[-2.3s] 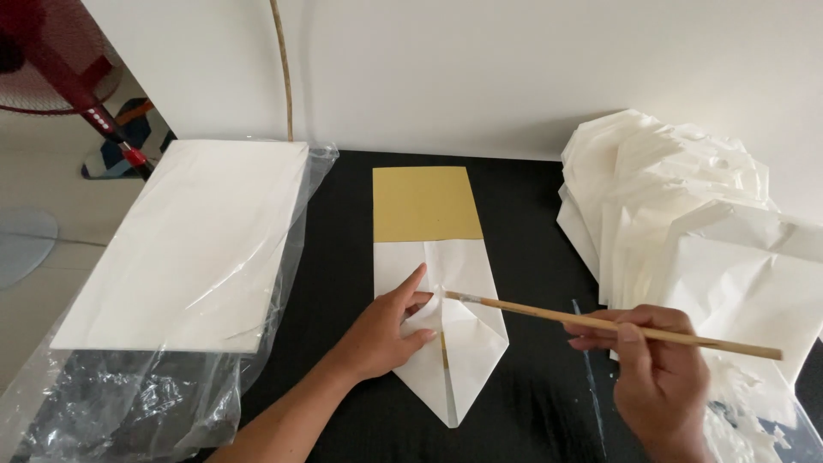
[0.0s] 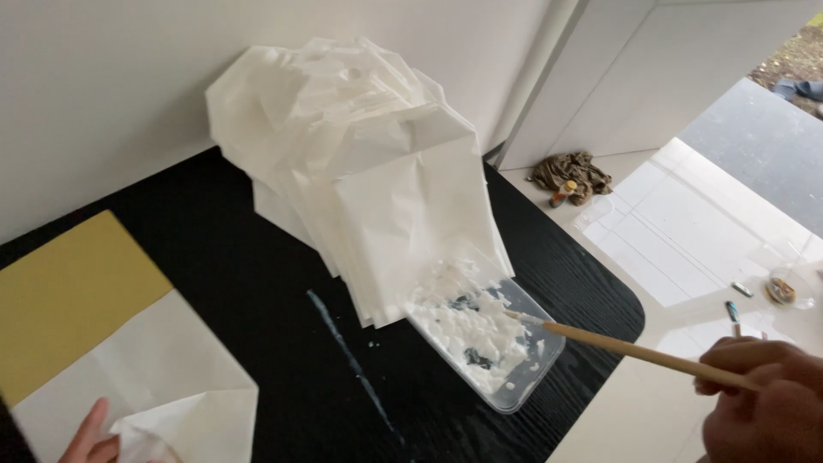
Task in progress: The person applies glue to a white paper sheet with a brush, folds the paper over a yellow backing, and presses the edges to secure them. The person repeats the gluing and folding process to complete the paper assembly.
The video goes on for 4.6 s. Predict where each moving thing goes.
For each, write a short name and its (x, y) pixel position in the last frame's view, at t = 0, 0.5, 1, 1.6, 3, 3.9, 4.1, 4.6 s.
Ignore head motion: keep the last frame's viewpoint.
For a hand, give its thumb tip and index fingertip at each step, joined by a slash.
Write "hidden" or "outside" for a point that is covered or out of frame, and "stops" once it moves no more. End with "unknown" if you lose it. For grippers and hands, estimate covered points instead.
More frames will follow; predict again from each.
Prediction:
wooden glue brush: (669, 360) (333, 411) (268, 371) (284, 355) (233, 423) outside outside (278, 364)
folded white paper bag: (135, 392) (146, 433) (130, 443) (132, 443) (123, 455) (123, 455) (127, 453) (129, 452)
left hand: outside/(110, 405) outside/(96, 394) outside/(87, 397) outside/(88, 398) outside/(56, 404) outside/(45, 407) outside/(48, 405) outside/(56, 404)
right hand: (753, 401)/(705, 398) (326, 400)/(327, 395) (258, 357)/(266, 360) (291, 339)/(295, 339) (230, 416)/(243, 417) outside outside (282, 345)/(282, 356)

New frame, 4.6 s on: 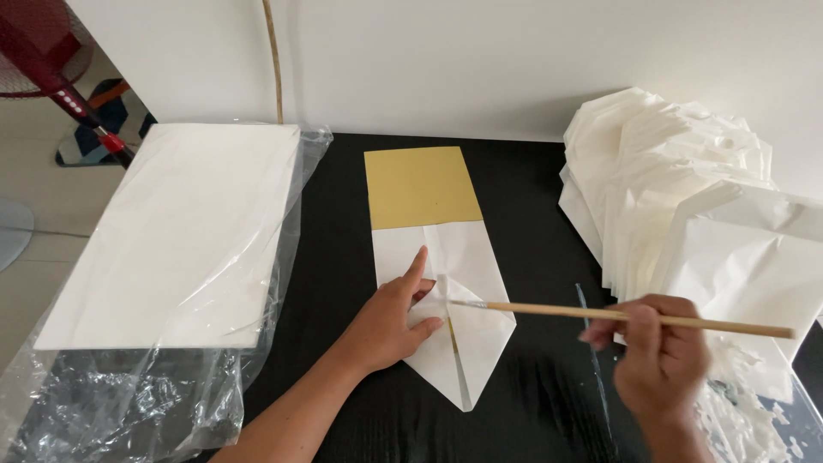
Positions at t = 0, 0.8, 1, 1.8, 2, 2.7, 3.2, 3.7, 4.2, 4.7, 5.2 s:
wooden glue brush: (617, 316) (792, 457) outside (792, 440) stops
folded white paper bag: (444, 305) (441, 297) (444, 299) (449, 301) (447, 303) (446, 300) (447, 301) (449, 304) (451, 303) (456, 348) (467, 438)
yellow cardboard backing: (420, 188) (420, 188) (420, 188) (420, 188) (420, 188) (420, 188) (420, 188) (420, 188) (420, 188) (448, 219) (455, 283)
left hand: (443, 323)/(423, 247) (440, 323)/(424, 251) (445, 325)/(425, 251) (442, 321)/(441, 253) (441, 323)/(440, 256) (433, 329)/(448, 275) (438, 331)/(452, 286) (449, 344)/(447, 294) (453, 368)/(456, 310) outside/(444, 416) outside

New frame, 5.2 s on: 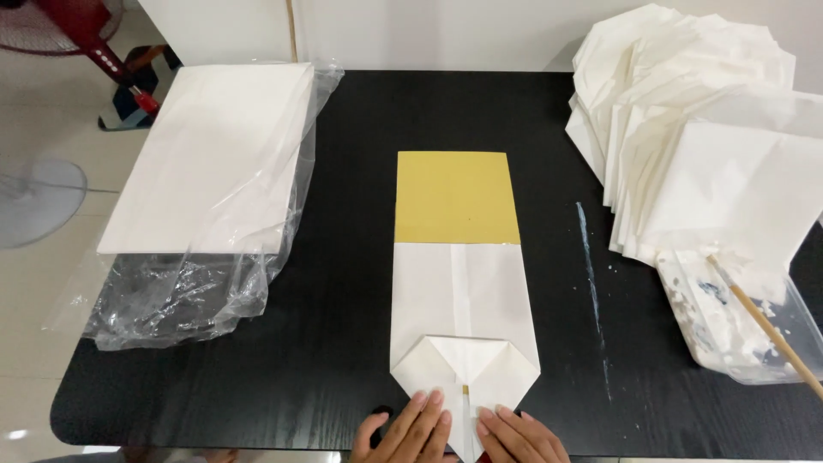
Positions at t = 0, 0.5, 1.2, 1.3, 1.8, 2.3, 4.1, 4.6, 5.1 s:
wooden glue brush: (770, 331) (770, 331) hidden hidden hidden hidden outside outside (684, 414)
folded white paper bag: (463, 334) (462, 336) (461, 335) (462, 336) (462, 334) (464, 336) hidden (450, 297) (459, 296)
yellow cardboard backing: (455, 198) (433, 189) stops
left hand: (460, 458)/(448, 410) (455, 411)/(448, 406) (469, 385)/(447, 374) (470, 385)/(447, 376) (459, 417)/(449, 418) (476, 386)/(450, 379) unknown
right hand: (478, 451)/(476, 427) (483, 417)/(487, 407) (486, 427)/(492, 401) (483, 437)/(488, 403) (487, 420)/(500, 421) (487, 406)/(510, 397) outside outside (775, 399)/(746, 429)

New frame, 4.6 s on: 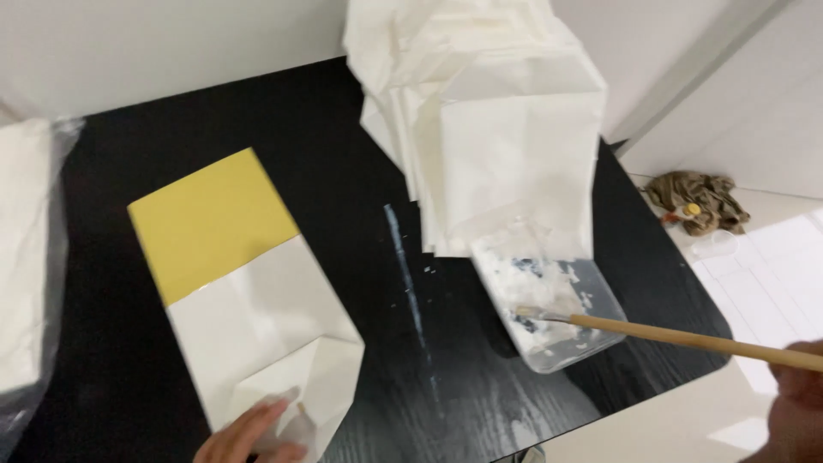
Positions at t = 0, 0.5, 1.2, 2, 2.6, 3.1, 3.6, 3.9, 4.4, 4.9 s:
wooden glue brush: (694, 340) (510, 408) (466, 449) outside (506, 431) (532, 421) (557, 412) (528, 427) (492, 450) (484, 440)
folded white paper bag: (267, 354) (252, 365) (262, 362) stops
left hand: (294, 446)/(286, 421) outside outside/(307, 408) outside/(309, 406) outside/(303, 410) outside/(303, 399) stops
right hand: (756, 362)/(757, 387) (570, 379)/(561, 408) (523, 423)/outside (527, 453)/outside (555, 428)/(549, 445) (584, 449)/(571, 447) (618, 423)/(596, 445) (593, 428)/(575, 446) (545, 428)/outside (540, 410)/outside

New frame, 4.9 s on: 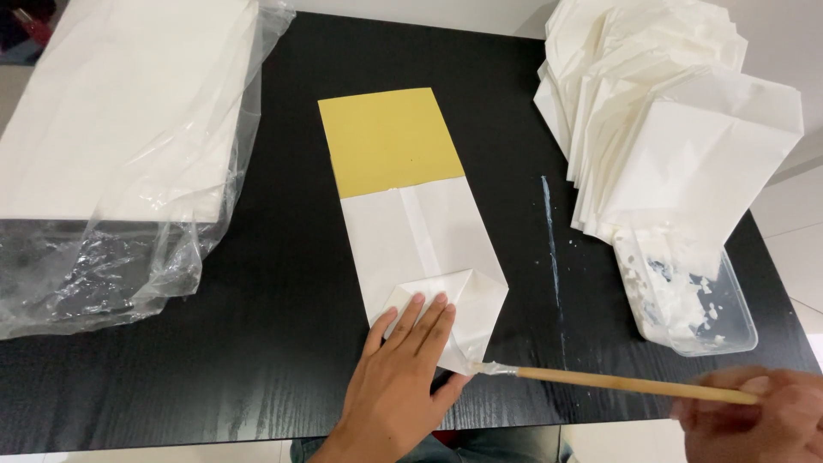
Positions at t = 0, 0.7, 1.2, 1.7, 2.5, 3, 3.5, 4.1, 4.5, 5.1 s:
wooden glue brush: (646, 386) (640, 351) (632, 348) (630, 327) (629, 337) (622, 322) (638, 325) (641, 346) (644, 343) (651, 353)
left hand: (467, 377)/(452, 309) (468, 376)/(445, 298) stops
right hand: (718, 370)/(720, 417) (753, 312)/(715, 340) (749, 303)/(696, 330) (670, 287)/(643, 317) (710, 291)/(681, 317) (681, 288)/(651, 311) (735, 294)/(700, 316) (721, 312)/(690, 337) (728, 324)/(693, 337) (755, 337)/(710, 354)

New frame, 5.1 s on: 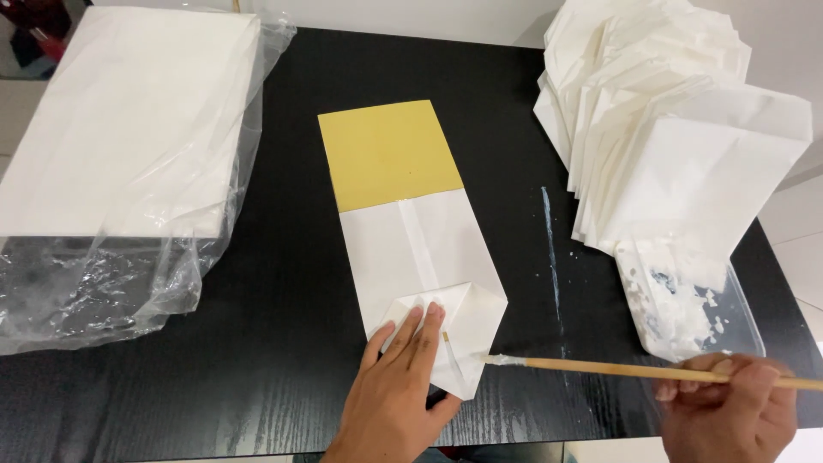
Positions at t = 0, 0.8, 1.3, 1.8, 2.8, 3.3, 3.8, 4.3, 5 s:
wooden glue brush: (653, 372) (703, 351) (727, 341) (720, 337) stops
folded white paper bag: (424, 284) (423, 282) (427, 280) (427, 284) (393, 341) (390, 339) (382, 412) (397, 423) (355, 361)
yellow cardboard backing: (390, 156) (390, 156) (390, 156) (392, 156) (417, 205) (421, 199) (392, 290) (401, 300) (437, 248)
left hand: (460, 398)/(438, 310) (460, 394)/(439, 308) (462, 367)/(442, 278) (457, 349)/(453, 250) (419, 385)/(362, 334) (451, 402)/(354, 333) (429, 404)/(297, 353) (423, 398)/(360, 342) (360, 395)/(340, 353)

